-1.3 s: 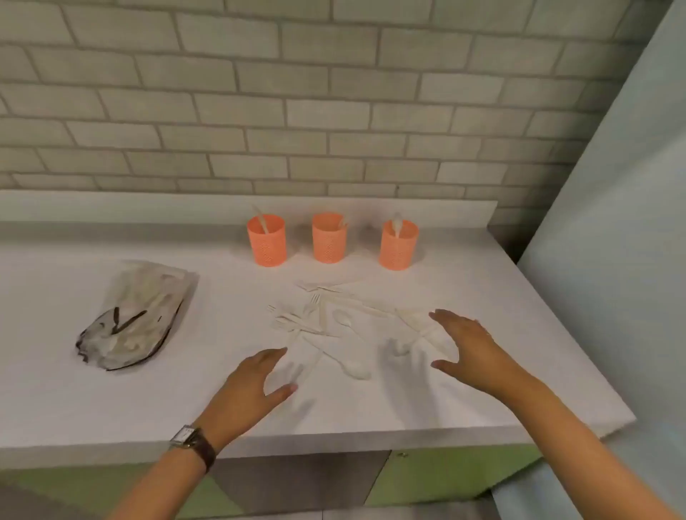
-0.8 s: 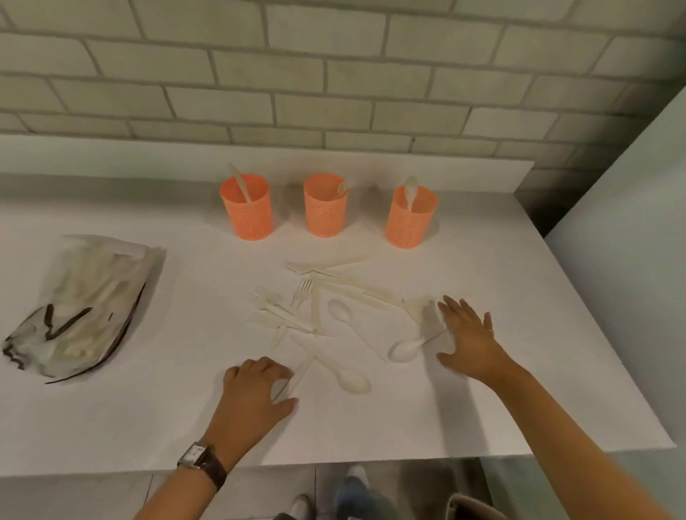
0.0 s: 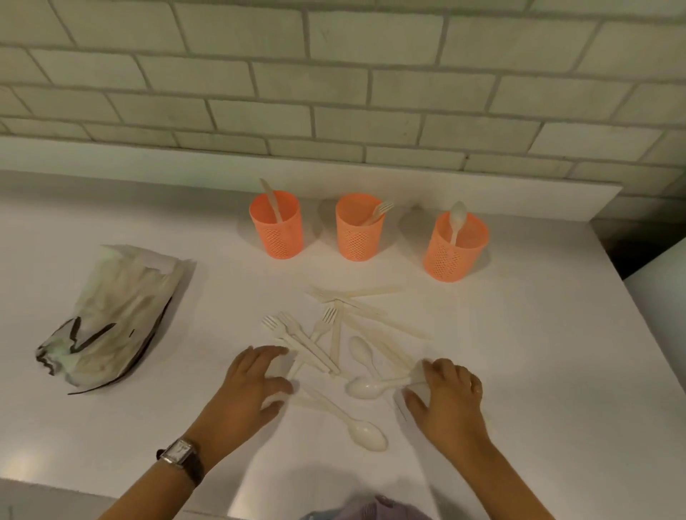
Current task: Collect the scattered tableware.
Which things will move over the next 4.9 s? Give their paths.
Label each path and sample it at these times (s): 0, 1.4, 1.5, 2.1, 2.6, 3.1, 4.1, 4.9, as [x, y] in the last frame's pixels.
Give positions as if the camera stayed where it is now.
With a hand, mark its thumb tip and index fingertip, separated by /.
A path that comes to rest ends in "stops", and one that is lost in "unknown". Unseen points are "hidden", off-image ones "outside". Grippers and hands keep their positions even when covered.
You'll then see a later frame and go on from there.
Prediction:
bunch of white plastic cutlery: [343, 354] [331, 362] [324, 360] [414, 324] [316, 350] [329, 330] [341, 302] [400, 294]
white plastic fork and knife pair: hidden hidden hidden hidden [291, 381] [268, 384] [266, 351] [273, 331]
left hand: [281, 416]/[295, 393] [304, 370]/[322, 331] [283, 353]/[301, 313] [316, 377]/[297, 370] [296, 386]/[288, 381] [252, 397]/[263, 391] [250, 377]/[253, 368] [260, 357]/[270, 362]
right hand: [404, 391]/[423, 376] [345, 390]/[363, 373] [346, 392]/[361, 370] [396, 354]/[398, 336] [327, 378]/[326, 343] [343, 355]/[347, 349] [355, 303]/[354, 295] [412, 305]/[418, 300]

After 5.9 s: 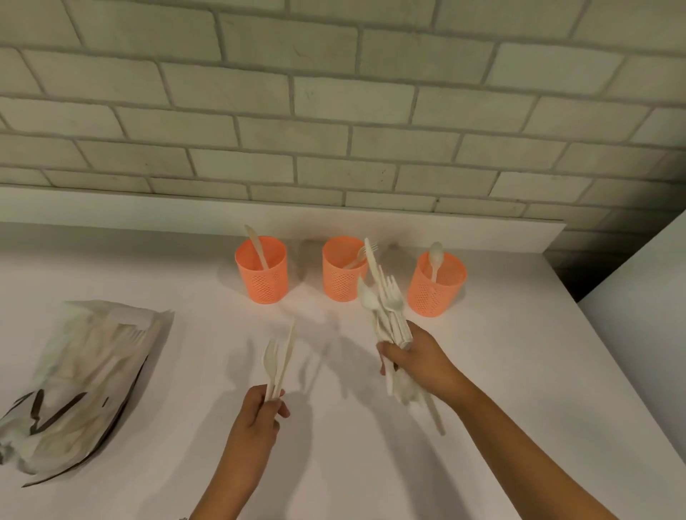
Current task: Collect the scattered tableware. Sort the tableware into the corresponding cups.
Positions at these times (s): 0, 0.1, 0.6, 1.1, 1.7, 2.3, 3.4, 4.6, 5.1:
bunch of white plastic cutlery: [394, 327] [393, 316] [371, 304] [388, 278] [371, 282] [351, 287] [342, 281] [371, 314] [374, 322]
white plastic fork and knife pair: [278, 367] [295, 356] hidden hidden hidden hidden hidden hidden hidden
white plastic spoon: hidden hidden hidden hidden hidden hidden [323, 354] [350, 388] [349, 390]
left hand: [274, 399]/[286, 396] [282, 376]/[304, 369] [328, 339]/[307, 291] [304, 340]/[334, 329] [335, 314]/[349, 296] [321, 315]/[321, 292] [323, 322]/[331, 295] [370, 329]/[366, 310] [368, 329]/[364, 302]
right hand: [379, 344]/[379, 339] [371, 332]/[368, 330] [341, 321]/[335, 309] [359, 271]/[358, 265] [317, 305]/[326, 280] [297, 336]/[302, 309] [286, 319]/[295, 287] [332, 358]/[330, 320] [336, 357]/[333, 326]

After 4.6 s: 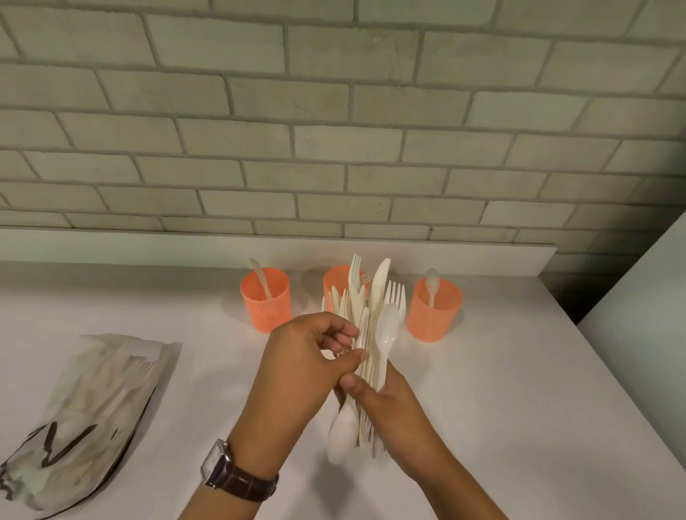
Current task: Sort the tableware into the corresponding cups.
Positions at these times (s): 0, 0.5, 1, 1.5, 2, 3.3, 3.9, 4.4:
bunch of white plastic cutlery: [367, 338] [370, 345] [407, 340] [483, 375] [518, 373] [432, 338] [498, 338] [521, 348]
white plastic spoon: [348, 407] [348, 410] [321, 321] [380, 366] [435, 258] [450, 280] [450, 280] hidden
white plastic spoon: [384, 348] [390, 353] [428, 346] [501, 388] [535, 385] [446, 357] [430, 275] [440, 286]
left hand: [367, 352]/[362, 334] [365, 352]/[361, 327] [320, 320]/[331, 306] [355, 366]/[375, 365] [427, 285]/[428, 271] [450, 377]/[445, 371] [432, 282]/[430, 278] [441, 284]/[429, 280]
right hand: [331, 378]/[330, 345] [335, 379]/[333, 350] [375, 358]/[369, 351] [451, 385]/[451, 389] [487, 382]/[488, 388] [413, 375]/[414, 361] [470, 352]/[463, 354] [492, 356]/[487, 360]

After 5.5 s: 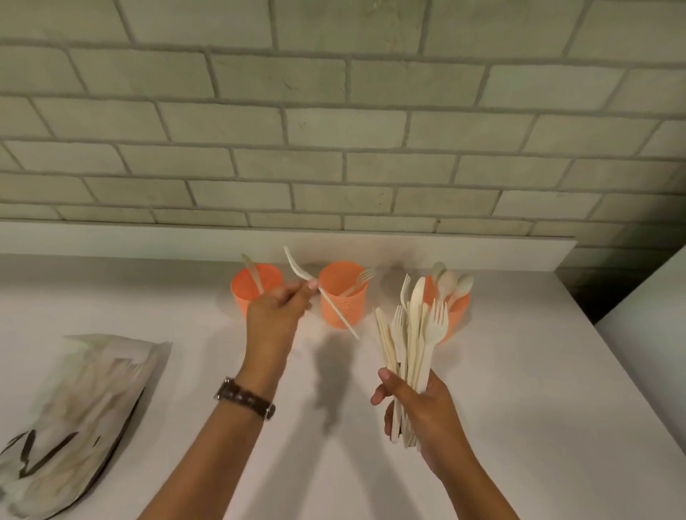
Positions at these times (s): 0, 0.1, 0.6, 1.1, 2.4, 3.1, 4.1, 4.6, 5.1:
bunch of white plastic cutlery: [411, 348] [416, 346] [429, 339] [379, 339] [370, 328] [384, 336] [432, 336] [420, 341] [399, 349]
white plastic fork: [319, 292] [316, 256] [331, 285] hidden hidden hidden hidden hidden hidden
pair of white plastic knives: [386, 341] [390, 340] [401, 329] [351, 336] [260, 276] stops
few white plastic forks: hidden hidden hidden hidden [356, 319] [342, 321] [339, 270] [346, 271] [346, 271]
white plastic fork: [429, 348] [435, 351] [448, 340] [394, 334] [384, 323] [392, 331] [440, 336] [430, 337] [404, 340]
left hand: [315, 281]/[317, 285] [314, 248]/[315, 252] [343, 286]/[330, 271] [369, 355]/[369, 359] [299, 303]/[294, 291] [353, 341]/[358, 357] [343, 280]/[338, 265] [341, 273]/[343, 271] [377, 344]/[377, 343]
right hand: [380, 369]/[382, 368] [386, 368]/[390, 367] [396, 356]/[393, 362] [353, 369]/[346, 366] [336, 359]/[337, 345] [346, 358]/[334, 366] [400, 355]/[397, 361] [386, 363]/[389, 357] [409, 344]/[377, 356]

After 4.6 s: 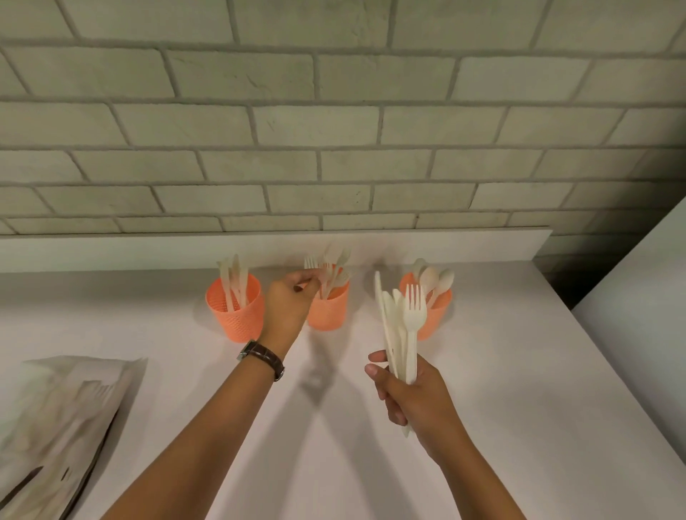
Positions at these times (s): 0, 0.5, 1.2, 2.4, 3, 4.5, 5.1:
bunch of white plastic cutlery: [403, 341] [382, 351] [353, 351] [394, 338] hidden hidden hidden
white plastic fork: [413, 338] [386, 343] [350, 358] [318, 275] [308, 279] hidden hidden
few white plastic knives: hidden hidden hidden hidden [329, 356] [238, 286] [240, 283]
white plastic spoon: hidden [397, 336] hidden [406, 339] [352, 358] [355, 369] [458, 254]
left hand: [320, 275]/[323, 273] [359, 348]/[359, 347] [342, 372]/[345, 368] [321, 287]/[324, 286] [345, 374]/[351, 372] [229, 298]/[213, 283] [296, 358]/[307, 356]
right hand: [370, 366]/[373, 359] [392, 346]/[361, 359] [360, 366]/[341, 382] [396, 345]/[373, 350] [355, 385]/[339, 404] [350, 370]/[351, 373] [455, 258]/[457, 261]

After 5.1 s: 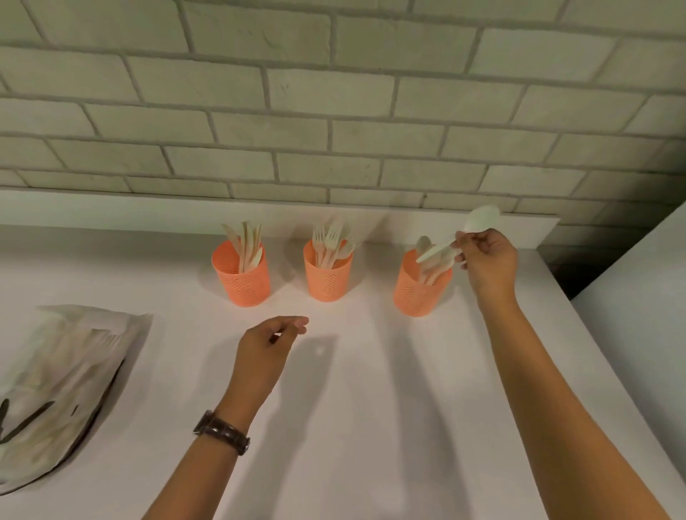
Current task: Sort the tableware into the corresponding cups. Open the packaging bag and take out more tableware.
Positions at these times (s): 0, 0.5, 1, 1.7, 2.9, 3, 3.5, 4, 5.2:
translucent zip bag of cutlery: [62, 391] [62, 391] [62, 391] [64, 375] [41, 387] [27, 391] [17, 400] outside [17, 409]
white plastic spoon: [463, 233] [428, 262] stops
left hand: [297, 320]/[308, 319] [243, 354]/[257, 352] [55, 402]/[59, 395] [44, 389]/[34, 349] outside [16, 348]/[37, 320] [26, 356]/[33, 349] outside outside
right hand: [459, 235]/[461, 239] [399, 299]/[397, 289] [216, 405]/[197, 402] [142, 392]/[122, 394] [90, 327]/[83, 306] [65, 334]/[60, 309] [54, 357]/[48, 361] [75, 350]/[82, 370] [102, 411]/[117, 382]

